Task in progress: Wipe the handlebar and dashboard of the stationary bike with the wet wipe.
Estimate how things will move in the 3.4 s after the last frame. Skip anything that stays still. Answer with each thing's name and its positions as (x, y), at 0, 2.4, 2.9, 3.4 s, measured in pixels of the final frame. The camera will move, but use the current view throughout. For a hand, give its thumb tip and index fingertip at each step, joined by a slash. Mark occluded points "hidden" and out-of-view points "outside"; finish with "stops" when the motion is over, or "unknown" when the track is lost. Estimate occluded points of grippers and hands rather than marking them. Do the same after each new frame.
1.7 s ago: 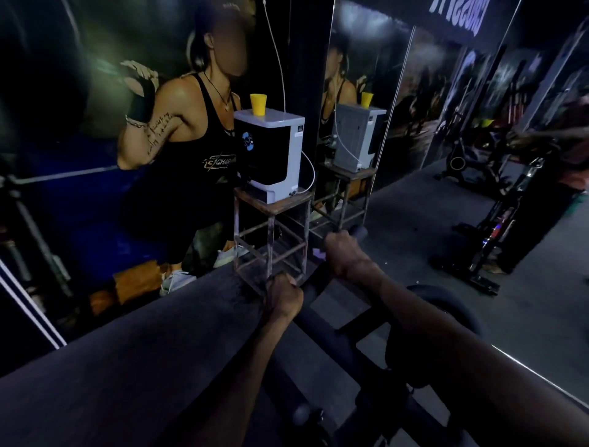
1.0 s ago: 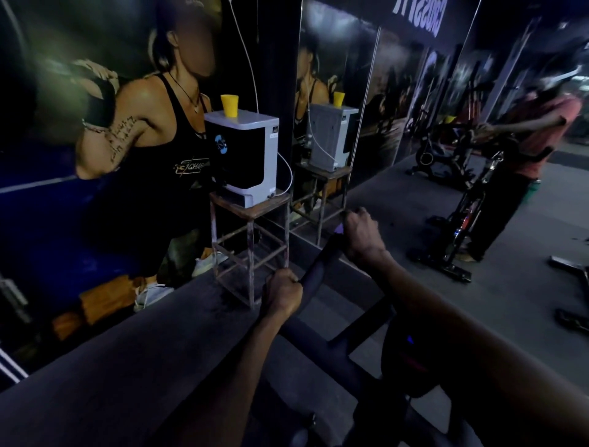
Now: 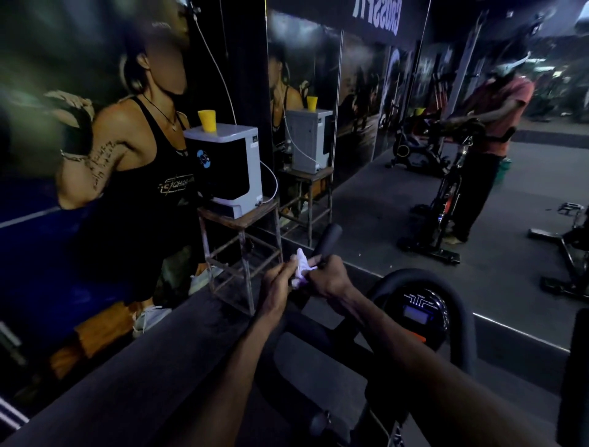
right hand: (300, 274)/(305, 267) (287, 292)/(297, 282) stops

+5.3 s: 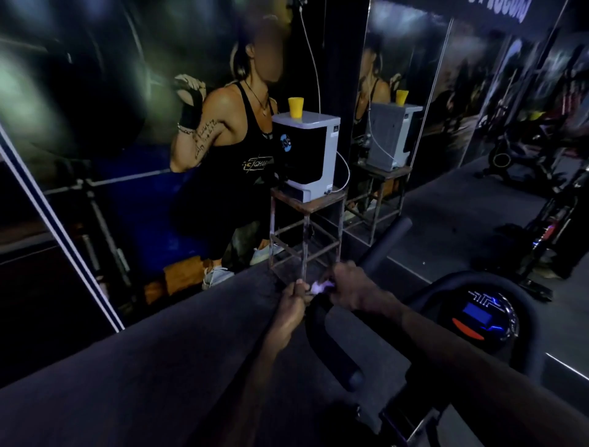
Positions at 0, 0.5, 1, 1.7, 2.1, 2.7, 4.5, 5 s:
white wet wipe: (320, 288) (313, 314) (339, 356) (345, 336) (326, 295) (351, 375) (335, 338) (337, 302)
left hand: (298, 280)/(313, 289) (296, 289)/(317, 304) (306, 305)/(312, 300) (313, 340)/(313, 329) (310, 358)/(320, 368) (320, 367)/(331, 376) (333, 334)/(320, 335) unknown

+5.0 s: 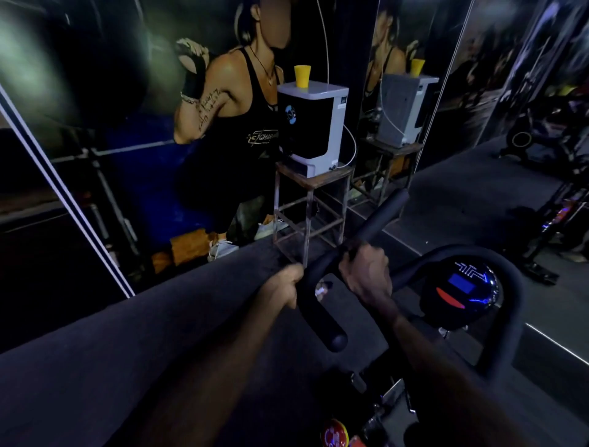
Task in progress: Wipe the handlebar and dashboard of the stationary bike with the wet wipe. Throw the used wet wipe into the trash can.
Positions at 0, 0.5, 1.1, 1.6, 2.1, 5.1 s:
white wet wipe: (330, 272) (335, 246) (303, 269) (269, 295) (147, 404) outside
right hand: (347, 253)/(350, 253) (351, 249)/(352, 251) (348, 252)/(350, 257) (281, 291)/(278, 288) (163, 397)/(159, 401) outside

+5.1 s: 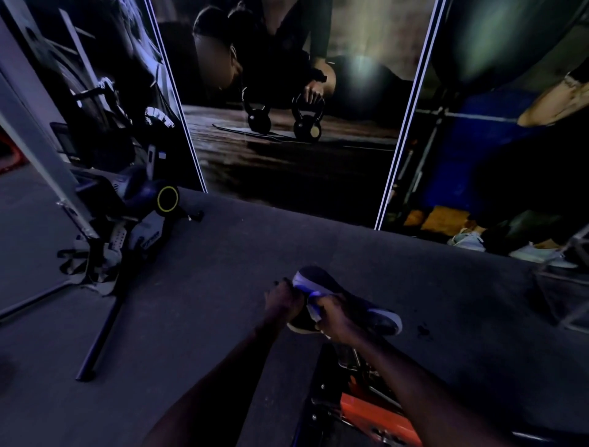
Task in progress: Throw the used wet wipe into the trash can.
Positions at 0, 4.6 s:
white wet wipe: (314, 307) outside
left hand: (303, 290)/(292, 294) outside
right hand: (310, 310)/(312, 307) outside

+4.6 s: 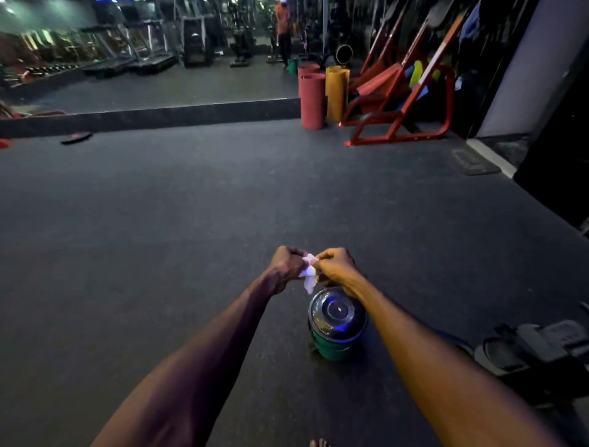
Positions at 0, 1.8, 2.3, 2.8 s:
white wet wipe: (309, 273) (342, 196) (337, 205) (333, 245)
right hand: (311, 265)/(314, 267) (342, 201)/(339, 194) (337, 208)/(335, 201) (331, 250)/(332, 245)

